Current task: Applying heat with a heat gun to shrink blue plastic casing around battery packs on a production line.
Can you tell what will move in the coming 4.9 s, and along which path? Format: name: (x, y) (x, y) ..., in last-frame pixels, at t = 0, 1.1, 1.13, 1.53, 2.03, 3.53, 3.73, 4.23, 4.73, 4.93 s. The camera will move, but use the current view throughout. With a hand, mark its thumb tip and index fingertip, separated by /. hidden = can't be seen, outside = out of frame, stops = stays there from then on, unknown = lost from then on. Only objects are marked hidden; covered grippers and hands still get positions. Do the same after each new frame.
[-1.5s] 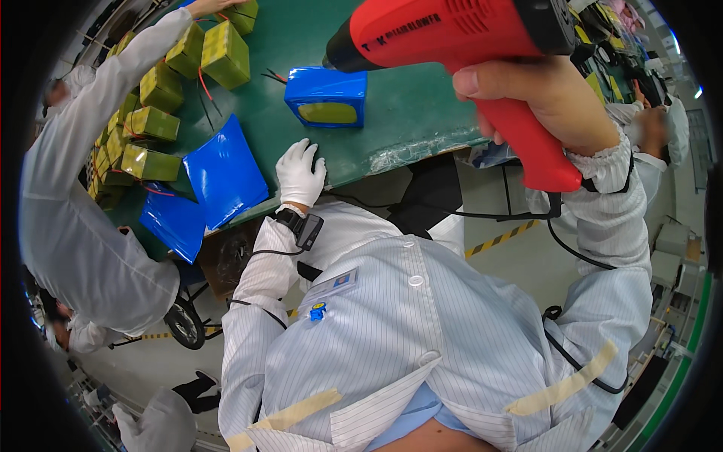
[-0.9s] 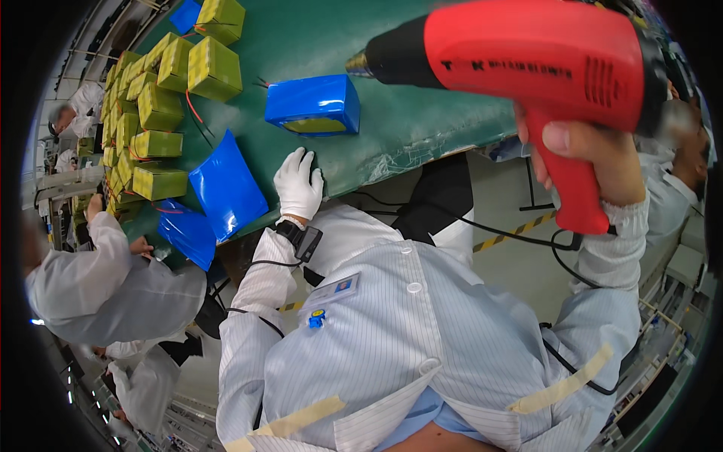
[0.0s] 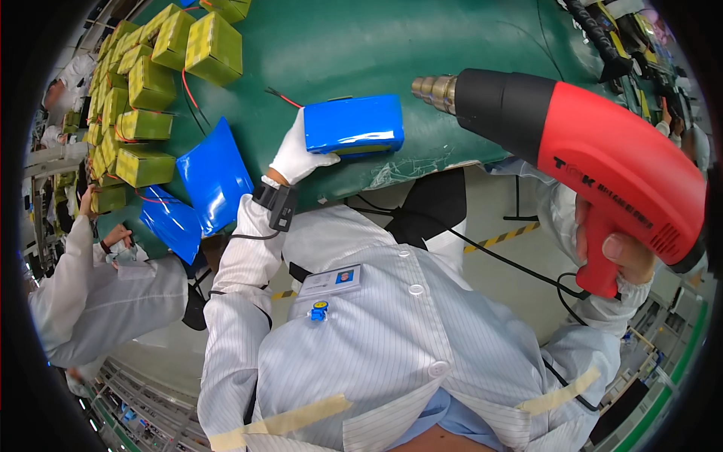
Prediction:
red heat gun: (593, 153) (582, 168) (584, 165) (591, 199) (579, 220) (569, 220) (550, 232) (498, 244) (480, 247) (478, 246)
blue shrink-wrapped battery pack: (352, 125) (373, 134) (372, 137) (366, 139) (369, 133) (392, 141) (387, 137) (344, 103) (336, 101) (338, 98)
left hand: (336, 158)/(324, 111) (351, 162)/(334, 134) (350, 163)/(333, 136) (343, 165)/(331, 157) (340, 163)/(328, 140) (363, 150)/(359, 97) (342, 141)/(363, 96) (294, 99)/(332, 62) (295, 98)/(326, 49) (295, 97)/(325, 49)
right hand: (611, 242)/(592, 175) (592, 260)/(578, 196) (592, 262)/(579, 196) (582, 300)/(586, 218) (565, 325)/(559, 245) (556, 268)/(556, 245) (535, 276)/(538, 250) (494, 278)/(501, 245) (478, 289)/(484, 249) (486, 286)/(482, 246)

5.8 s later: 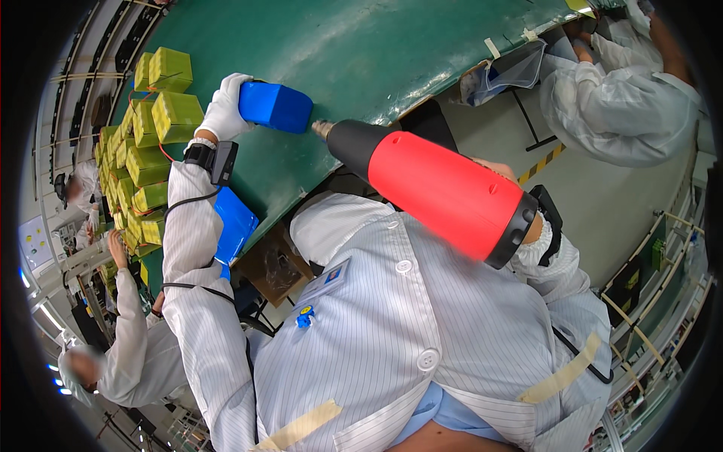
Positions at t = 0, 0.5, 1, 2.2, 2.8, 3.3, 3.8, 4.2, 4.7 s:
red heat gun: (429, 186) (441, 168) (434, 187) (422, 187) (423, 192) (416, 196) (414, 200) (410, 198) (424, 181)
right hand: (455, 226)/(443, 182) (453, 210)/(450, 162) (461, 231)/(449, 181) (443, 219)/(439, 179) (441, 227)/(441, 193) (437, 243)/(430, 189) (437, 244)/(428, 195) (438, 248)/(426, 196) (432, 226)/(425, 194)

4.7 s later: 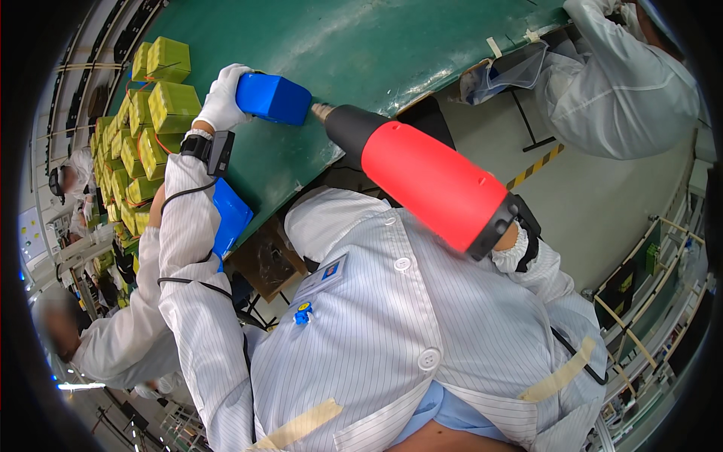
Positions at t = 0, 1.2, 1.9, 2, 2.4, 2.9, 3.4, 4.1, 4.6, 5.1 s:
red heat gun: (424, 177) (427, 169) (475, 143) (479, 143) (487, 122) (391, 69) (290, 61) (339, 40) (391, 54) (391, 68)
blue shrink-wrapped battery pack: hidden (274, 99) (287, 92) (288, 92) (275, 91) (276, 98) (280, 96) (283, 97) (272, 103) (272, 103)
right hand: (430, 224)/(424, 191) (439, 222)/(436, 187) (471, 197)/(470, 168) (474, 197)/(472, 166) (480, 181)/(481, 149) (423, 166)/(420, 108) (327, 180)/(334, 91) (377, 157)/(384, 86) (437, 185)/(428, 96) (440, 208)/(426, 111)

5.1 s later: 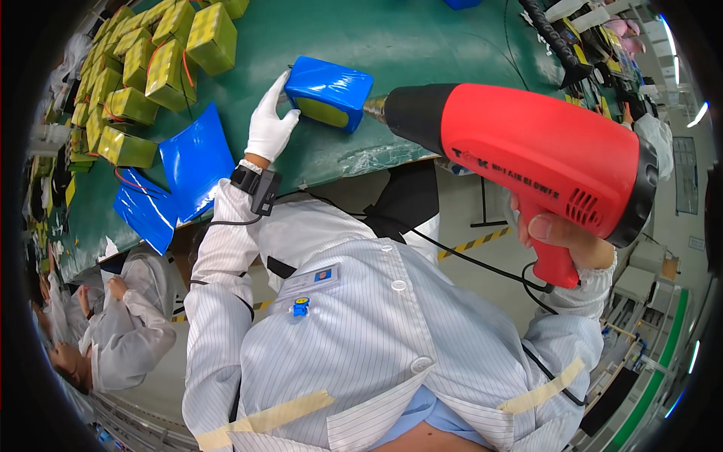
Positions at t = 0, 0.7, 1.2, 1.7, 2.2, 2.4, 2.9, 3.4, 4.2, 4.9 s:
red heat gun: (529, 147) (531, 143) (531, 137) (541, 140) (542, 123) (537, 123) (537, 134) (544, 145) (495, 124) (536, 139)
left hand: (296, 112)/(284, 75) (307, 140)/(289, 107) (307, 141)/(289, 108) (304, 139)/(285, 105) (300, 116)/(270, 80) (299, 115)/(276, 77) (301, 116)/(289, 77) (299, 115)/(290, 76) (290, 115)/(288, 79) (336, 129)/(344, 95)
right hand: (531, 233)/(525, 177) (535, 226)/(530, 176) (534, 226)/(534, 167) (546, 217)/(534, 167) (546, 192)/(530, 150) (541, 190)/(527, 149) (539, 201)/(527, 159) (543, 214)/(537, 179) (502, 202)/(492, 162) (534, 216)/(530, 172)

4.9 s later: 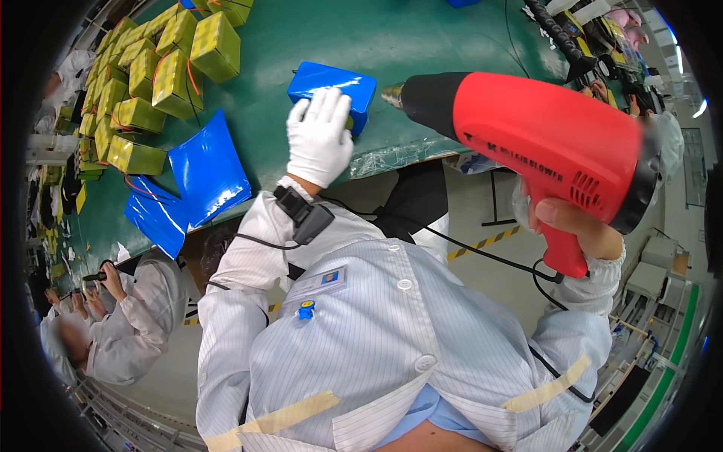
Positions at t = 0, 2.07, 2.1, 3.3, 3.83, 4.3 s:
red heat gun: (537, 136) (528, 111) (528, 112) (513, 115) (453, 66) (500, 93)
blue shrink-wrapped battery pack: (334, 95) (351, 98) (352, 98) (340, 100) (342, 103) (344, 106)
left hand: (342, 133)/(347, 98) (377, 82)/(337, 72) (378, 79)/(341, 72) (302, 113)/(297, 91) (327, 132)/(313, 97) (321, 132)/(309, 96)
right hand: (537, 213)/(532, 169) (532, 170)/(529, 150) (533, 171)/(530, 151) (523, 182)/(511, 141) (465, 136)/(459, 120) (505, 160)/(498, 138)

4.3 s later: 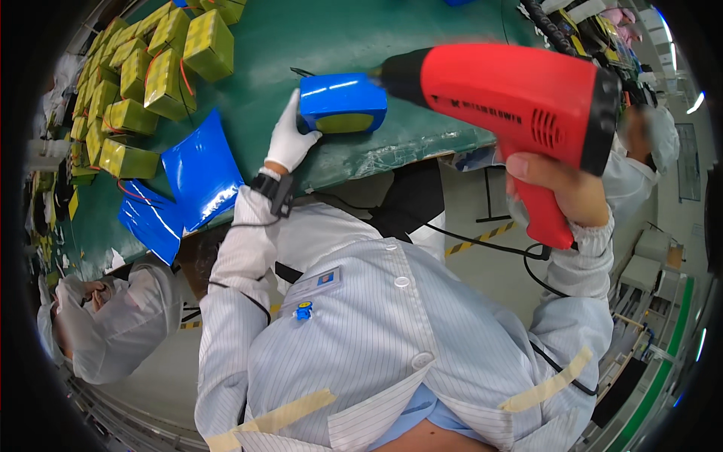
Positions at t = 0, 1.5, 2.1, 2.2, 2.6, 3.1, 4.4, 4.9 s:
red heat gun: (508, 96) (503, 104) (523, 112) (533, 120) (553, 145) (520, 165) hidden hidden
blue shrink-wrapped battery pack: (342, 104) (338, 101) (338, 101) (338, 101) (321, 99) (336, 106) (307, 88) (314, 87)
left hand: (319, 131)/(307, 94) (308, 132)/(309, 111) (333, 116)/(317, 76) (344, 112)/(328, 67) (391, 120)/(384, 67) (345, 116)/(347, 71) (285, 82)/(317, 49) (290, 76)/(325, 50)
right hand: (513, 164)/(505, 141) (511, 170)/(499, 148) (523, 171)/(512, 152) (533, 176)/(521, 154) (553, 193)/(538, 167) (518, 209)/(513, 187) unknown

